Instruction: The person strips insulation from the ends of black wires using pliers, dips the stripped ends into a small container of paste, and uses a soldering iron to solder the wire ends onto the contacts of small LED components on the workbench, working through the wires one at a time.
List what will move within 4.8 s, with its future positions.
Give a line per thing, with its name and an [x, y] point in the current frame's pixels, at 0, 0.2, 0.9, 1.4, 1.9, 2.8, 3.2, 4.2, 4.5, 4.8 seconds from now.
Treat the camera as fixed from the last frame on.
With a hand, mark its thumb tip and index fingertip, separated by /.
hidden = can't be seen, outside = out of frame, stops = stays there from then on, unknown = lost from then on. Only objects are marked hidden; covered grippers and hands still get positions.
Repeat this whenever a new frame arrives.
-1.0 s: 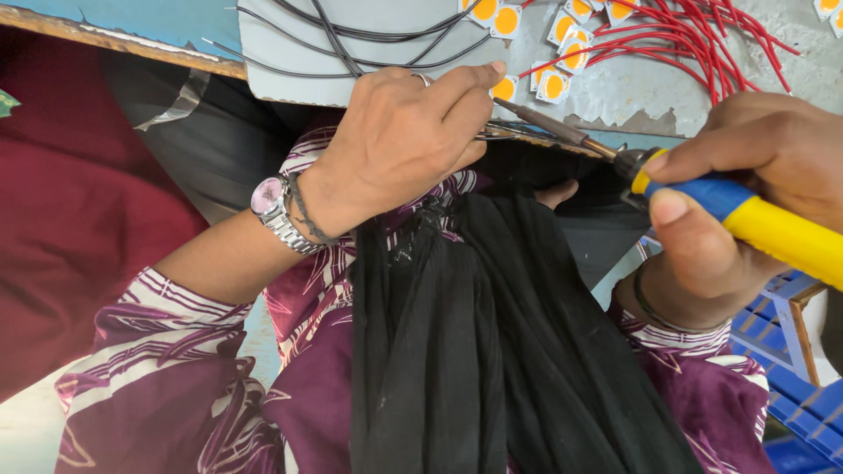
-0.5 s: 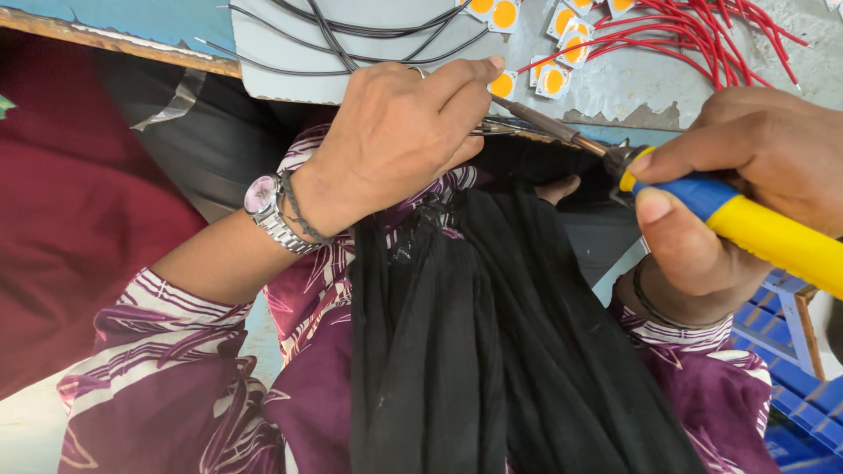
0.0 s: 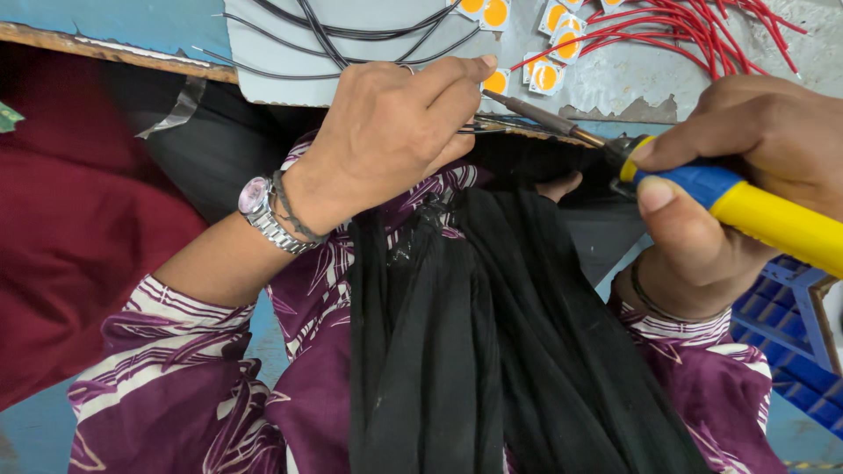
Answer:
yellow and blue soldering iron: [692, 184] [684, 185] [690, 175] [698, 167] [726, 171] [669, 64] [581, 48] [580, 50] [588, 62] [624, 77]
white and orange LED chip: [495, 83] [493, 82] [493, 81] [493, 80] [492, 80] outside stops
white and orange LED chip: [532, 68] [532, 68] [532, 68] [532, 68] [532, 68] [532, 68] [529, 70] [505, 77] [497, 64] [500, 65]
white and orange LED chip: [545, 78] [545, 78] [545, 78] [545, 78] [545, 78] [545, 78] [542, 77] [526, 80] [516, 82] [516, 82]
black wire: hidden hidden hidden hidden hidden hidden outside [312, 18] [316, 12] [317, 11]
left hand: [463, 138]/[458, 98] [461, 138]/[467, 89] [460, 135]/[472, 83] [463, 134]/[471, 85] [463, 131]/[467, 84] outside outside [465, 102]/[459, 86] [471, 91]/[469, 71] [465, 82]/[473, 61]
right hand: [650, 178]/[664, 150] [640, 181]/[652, 149] [652, 171]/[666, 143] [658, 162]/[675, 135] [676, 166]/[691, 139] [604, 94]/[653, 64] [519, 82]/[555, 43] [526, 93]/[555, 57] [544, 97]/[561, 68] [581, 98]/[614, 60]

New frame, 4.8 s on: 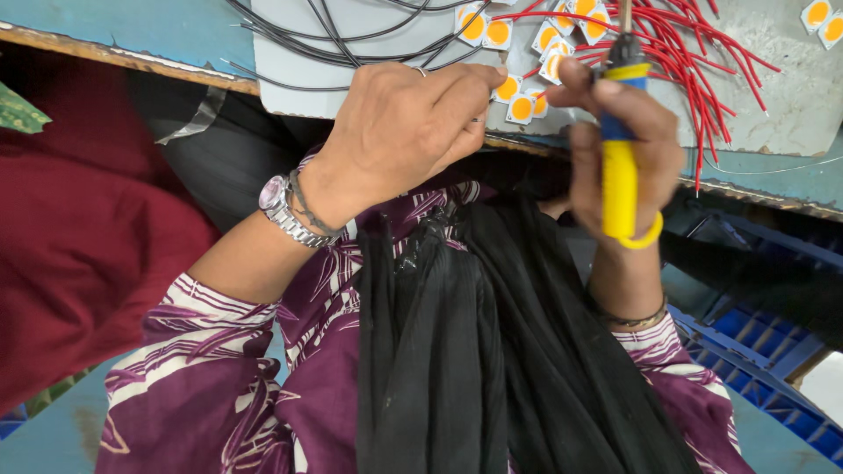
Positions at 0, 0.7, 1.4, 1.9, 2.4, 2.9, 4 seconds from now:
yellow and blue soldering iron: [623, 103] [743, 181] [706, 190] [712, 194] [706, 187] [686, 194] [691, 191]
right hand: [583, 121]/[613, 87] [735, 167]/[757, 142] [667, 183]/[687, 156] [668, 192]/[676, 162] [653, 189]/[665, 158] [636, 197]/[648, 170] [636, 192]/[653, 162]

